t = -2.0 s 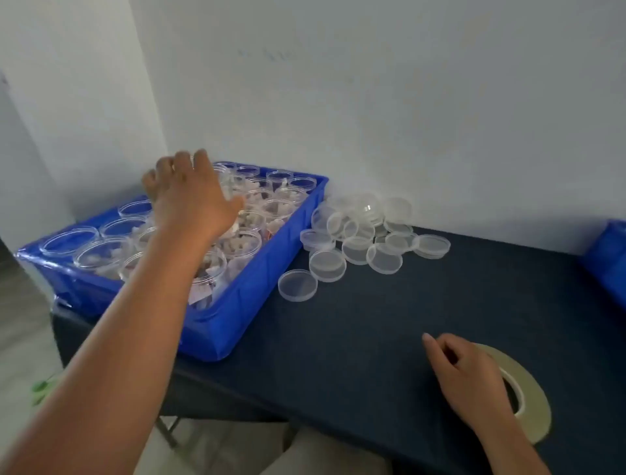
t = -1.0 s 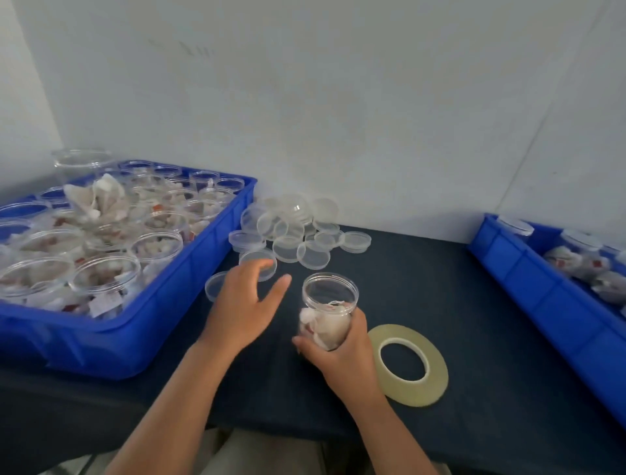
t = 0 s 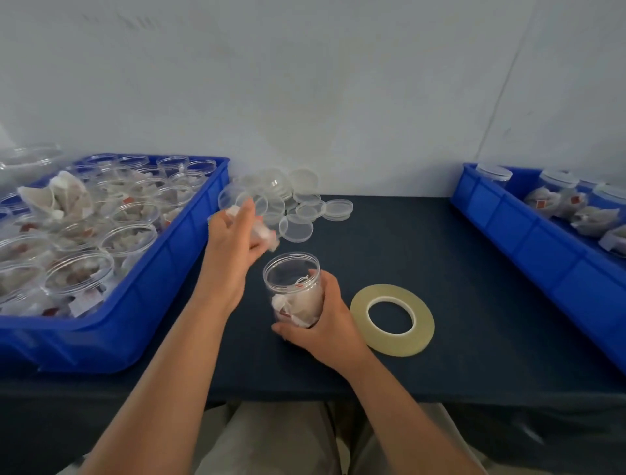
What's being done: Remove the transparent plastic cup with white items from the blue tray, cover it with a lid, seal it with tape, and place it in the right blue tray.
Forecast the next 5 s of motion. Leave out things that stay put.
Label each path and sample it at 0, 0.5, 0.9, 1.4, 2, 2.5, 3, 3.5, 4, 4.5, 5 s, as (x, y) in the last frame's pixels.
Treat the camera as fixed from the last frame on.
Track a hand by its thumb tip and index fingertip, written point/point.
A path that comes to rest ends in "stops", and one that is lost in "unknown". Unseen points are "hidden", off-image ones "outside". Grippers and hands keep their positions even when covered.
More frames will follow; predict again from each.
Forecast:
clear plastic cup with white tea bags: (294, 291) (303, 291) (310, 297) (318, 296) (307, 310) (304, 312) (299, 309) (318, 301) stops
translucent round plastic lid: (254, 228) (296, 264) (311, 271) (323, 260) (307, 275) (303, 277) (299, 276) (313, 271) stops
yellowish tape roll: (391, 319) (391, 319) (391, 319) (391, 319) (391, 319) (391, 319) (393, 320) (374, 323) (376, 323) (375, 325) (367, 373)
left hand: (252, 197)/(255, 216) (313, 282)/(294, 219) (339, 293)/(330, 259) (304, 268)/(303, 221) (335, 287)/(309, 222) (331, 288)/(300, 231) (322, 295)/(291, 236) (370, 335)/(355, 295) (375, 342)/(364, 311) (377, 343)/(360, 316) (352, 319)/(362, 311)
right hand: (272, 327)/(306, 273) (275, 324)/(310, 270) (275, 322)/(307, 266) (295, 308)/(321, 267) (275, 326)/(307, 272) (272, 327)/(308, 274) (363, 348)/(379, 319) (378, 332)/(375, 338) (394, 331)/(375, 348) (401, 334)/(376, 342) (363, 340)/(363, 381)

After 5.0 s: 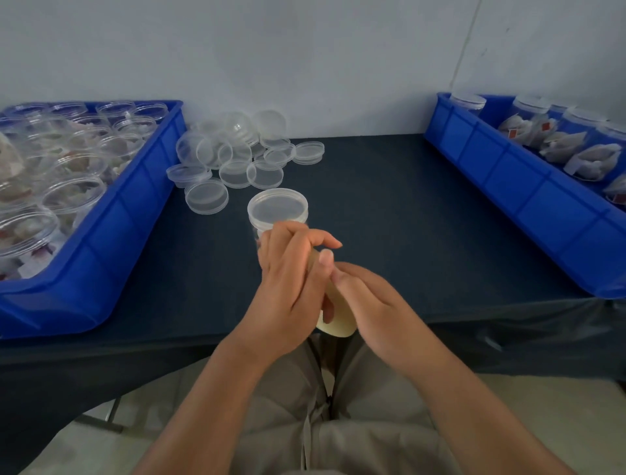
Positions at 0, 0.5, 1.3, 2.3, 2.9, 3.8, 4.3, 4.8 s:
clear plastic cup with white tea bags: (277, 221) (277, 221) (277, 221) (277, 221) (277, 221) (306, 276) (313, 284) (314, 286)
translucent round plastic lid: (278, 208) (278, 208) (278, 208) (278, 208) (278, 208) (306, 232) (316, 240) (321, 244)
yellowish tape roll: (333, 296) (321, 273) (347, 254) (330, 266) (329, 266) (367, 268) (374, 268) (379, 275)
left hand: (320, 251)/(331, 245) (326, 241)/(308, 212) (327, 255)/(319, 247) (318, 263)/(320, 264) (308, 244)/(311, 245) (297, 237)/(282, 214) (309, 232)/(311, 225) (347, 261)/(316, 233)
right hand: (331, 270)/(334, 309) (342, 272)/(308, 258) (330, 282)/(354, 212) (324, 286)/(316, 249) (336, 262)/(315, 260) (345, 260)/(342, 264) (348, 258)/(343, 268) (349, 266)/(346, 273)

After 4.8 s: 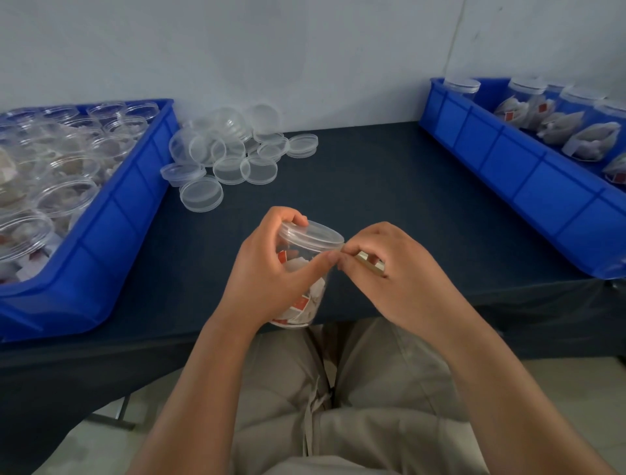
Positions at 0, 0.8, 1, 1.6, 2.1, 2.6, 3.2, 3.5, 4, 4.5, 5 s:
clear plastic cup with white tea bags: (303, 276) (295, 274) (292, 276) (301, 290) (305, 270) (306, 268) (295, 284) (304, 291) (308, 270) (292, 279) (299, 297)
translucent round plastic lid: (311, 235) (301, 234) (299, 235) (313, 242) (316, 228) (312, 226) (306, 231) (318, 241) (313, 229) (296, 232) (310, 247)
yellowish tape roll: (368, 262) (360, 268) (362, 260) (365, 250) (367, 243) (361, 245) (358, 251) (363, 254) (371, 257) (355, 257) (373, 263)
left hand: (338, 251)/(307, 224) (308, 245)/(296, 222) (304, 244)/(294, 225) (298, 238)/(300, 217) (295, 219)/(301, 211) (343, 234)/(299, 195) (290, 214)/(323, 241) (298, 225)/(328, 246) (336, 247)/(292, 198) (303, 227)/(291, 210) (296, 242)/(320, 247)
right hand: (340, 256)/(338, 263) (339, 274)/(328, 258) (351, 254)/(332, 244) (351, 249)/(337, 240) (350, 240)/(344, 226) (344, 242)/(340, 232) (365, 246)/(343, 231) (359, 245)/(340, 242) (348, 248)/(344, 242) (356, 252)/(344, 230) (349, 257)/(335, 241)

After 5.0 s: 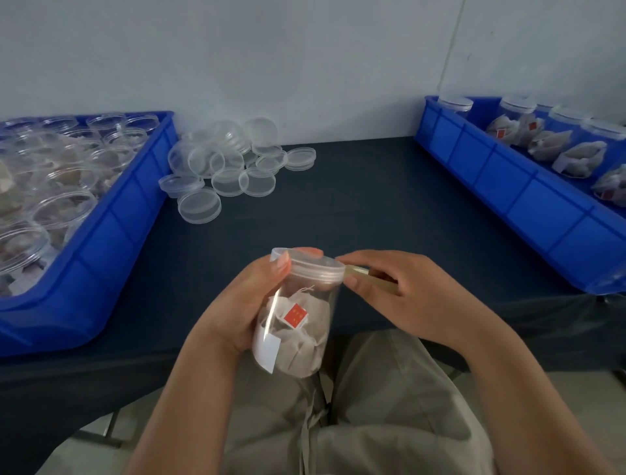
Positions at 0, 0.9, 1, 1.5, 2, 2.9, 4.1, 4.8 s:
clear plastic cup with white tea bags: (298, 313) (295, 285) (293, 284) (294, 296) (296, 293) (307, 280) (292, 298) (302, 309)
translucent round plastic lid: (309, 263) (298, 250) (295, 250) (298, 256) (302, 254) (318, 267) (272, 250) (289, 256)
yellowish tape roll: (372, 279) (351, 274) (345, 275) (362, 275) (359, 273) (368, 266) (355, 261) (352, 261)
left hand: (296, 259)/(319, 262) (323, 276)/(291, 224) (316, 274)/(289, 223) (300, 266)/(293, 229) (317, 274)/(300, 211) (347, 289)/(316, 234) (293, 253)/(271, 225) (305, 251)/(281, 220)
right hand: (348, 274)/(334, 257) (336, 285)/(328, 257) (339, 277)/(329, 254) (348, 275)/(337, 267) (342, 269)/(336, 265) (348, 277)/(338, 272) (316, 285)/(313, 261) (312, 252)/(305, 234)

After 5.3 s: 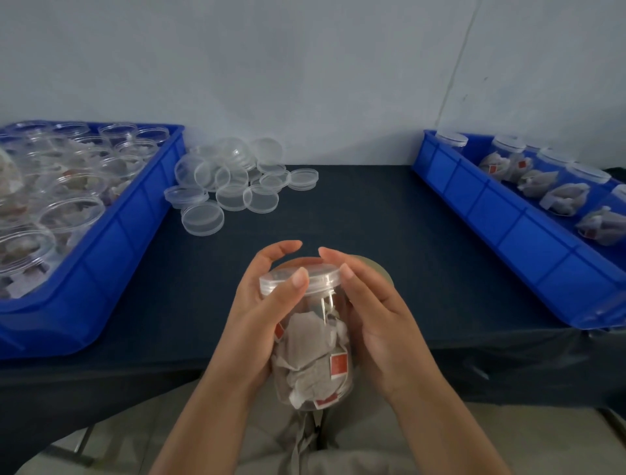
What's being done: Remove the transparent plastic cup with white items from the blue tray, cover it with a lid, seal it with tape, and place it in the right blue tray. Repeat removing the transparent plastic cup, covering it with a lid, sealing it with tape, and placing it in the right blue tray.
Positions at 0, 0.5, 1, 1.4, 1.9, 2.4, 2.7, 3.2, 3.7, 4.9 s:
clear plastic cup with white tea bags: (309, 337) (309, 337) (357, 289) (538, 99) (493, 160) (475, 152) (479, 159) stops
translucent round plastic lid: (301, 278) (308, 283) (375, 253) (568, 62) (510, 113) (475, 143) (477, 149) stops
clear plastic cup with white tea bags: (8, 173) (8, 173) (8, 173) (8, 173) (8, 173) (8, 173) (8, 173) (8, 173) outside (251, 257)
left hand: (307, 267)/(301, 243) (324, 282)/(305, 232) (294, 245)/(297, 213) (280, 254)/(281, 248) (281, 238)/(278, 242) (264, 250)/(271, 264) (283, 251)/(290, 252) (209, 229)/(211, 237) outside (227, 212)/(188, 196)
right hand: (341, 263)/(320, 252) (331, 291)/(319, 272) (370, 292)/(364, 229) (542, 56)/(588, 70) (471, 159)/(486, 165) (464, 140)/(504, 126) (406, 136)/(402, 143) (286, 268)/(308, 308) (275, 283)/(301, 313) (235, 309)/(270, 258)

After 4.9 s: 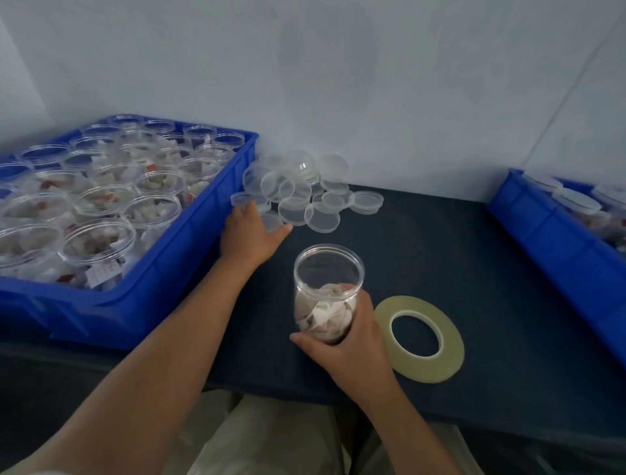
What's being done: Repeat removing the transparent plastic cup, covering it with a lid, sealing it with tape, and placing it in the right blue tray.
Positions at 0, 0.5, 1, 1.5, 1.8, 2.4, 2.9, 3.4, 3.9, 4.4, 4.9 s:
clear plastic cup with white tea bags: (327, 295) (330, 296) (333, 305) (334, 320) (355, 310) (342, 319) (332, 326) (333, 328) (333, 331) (328, 329) (323, 327)
translucent round plastic lid: (268, 224) (287, 201) (311, 271) (330, 278) (344, 288) (348, 293) (336, 290) (337, 294) (338, 297) (344, 288) (330, 291)
left hand: (290, 228)/(255, 206) (292, 187)/(297, 196) (328, 301)/(314, 222) (375, 309)/(349, 256) (376, 313)/(373, 275) (388, 321)/(360, 292) (369, 304)/(375, 296) (362, 279)/(346, 280) (370, 316)/(363, 317) (381, 295)/(347, 275) (366, 315)/(374, 298)
right hand: (292, 341)/(334, 290) (296, 337)/(342, 281) (297, 338)/(338, 285) (294, 343)/(324, 288) (300, 324)/(334, 276) (298, 330)/(312, 289) (290, 335)/(318, 296) (306, 332)/(315, 303) (291, 336)/(315, 308) (299, 327)/(309, 293) (286, 345)/(314, 297)

